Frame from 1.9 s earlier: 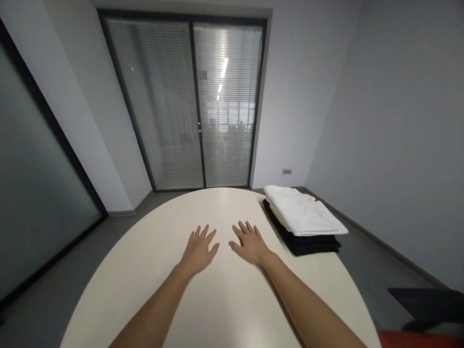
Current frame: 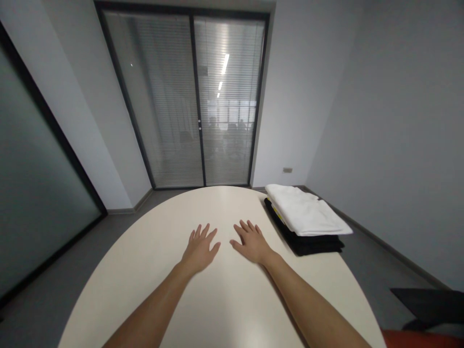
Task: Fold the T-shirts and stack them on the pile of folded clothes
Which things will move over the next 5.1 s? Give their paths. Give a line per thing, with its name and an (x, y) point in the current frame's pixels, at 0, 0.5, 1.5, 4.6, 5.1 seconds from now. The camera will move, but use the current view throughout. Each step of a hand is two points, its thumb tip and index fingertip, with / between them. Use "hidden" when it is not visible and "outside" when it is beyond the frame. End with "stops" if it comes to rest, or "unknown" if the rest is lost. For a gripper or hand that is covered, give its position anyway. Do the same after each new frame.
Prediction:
large white T-shirt: (307, 211) (297, 208) (239, 227) (223, 280) (231, 315)
left hand: (218, 243)/(216, 230) (218, 243)/(217, 231) (210, 260)/(212, 240) (152, 174)/(157, 176) (227, 314)/(225, 294)
right hand: (232, 241)/(235, 227) (309, 201)/(312, 201) unknown

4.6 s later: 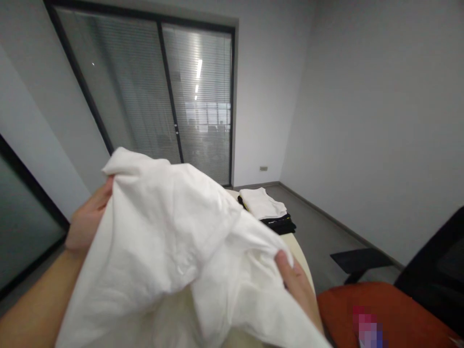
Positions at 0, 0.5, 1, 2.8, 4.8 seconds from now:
large white T-shirt: (185, 256) (203, 293) (192, 261) (150, 229) (196, 268)
left hand: (123, 183)/(129, 184) (200, 292)/(200, 279) (114, 217)/(126, 218) (114, 195)/(117, 178) (180, 271)/(188, 251)
right hand: (273, 256)/(255, 242) (222, 285)/(226, 258) (263, 225)/(268, 211) (225, 112)/(235, 86) unknown

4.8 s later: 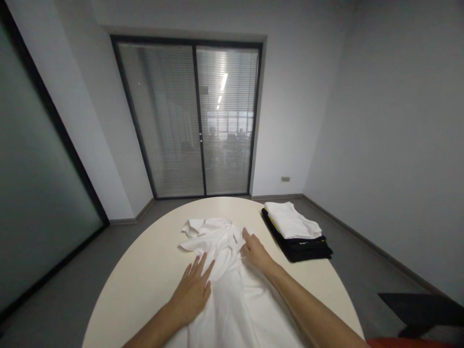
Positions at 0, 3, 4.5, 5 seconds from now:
large white T-shirt: (225, 285) (104, 308) stops
smaller white T-shirt: (292, 220) (190, 256) hidden (204, 264)
black T-shirt with yellow and white print: (301, 243) (289, 226) (248, 193) (139, 189)
left hand: (207, 284)/(214, 263) (163, 297)/(167, 284) outside/(267, 290) unknown

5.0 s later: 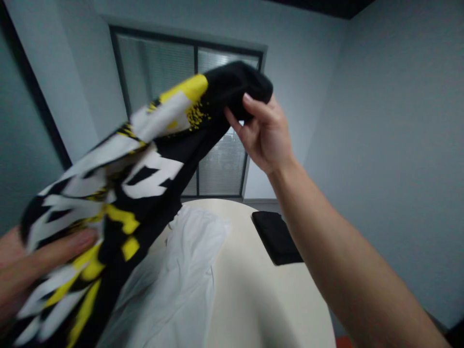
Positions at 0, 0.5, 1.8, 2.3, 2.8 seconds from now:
black T-shirt with yellow and white print: (130, 184) (188, 261) hidden (189, 225) (189, 225)
black T-shirt with small white markings: (276, 237) (277, 235) (150, 185) (188, 277) (199, 276)
right hand: (240, 95)/(249, 66) (291, 234)/(295, 236) outside (265, 201)/(266, 205) (281, 227)/(280, 229)

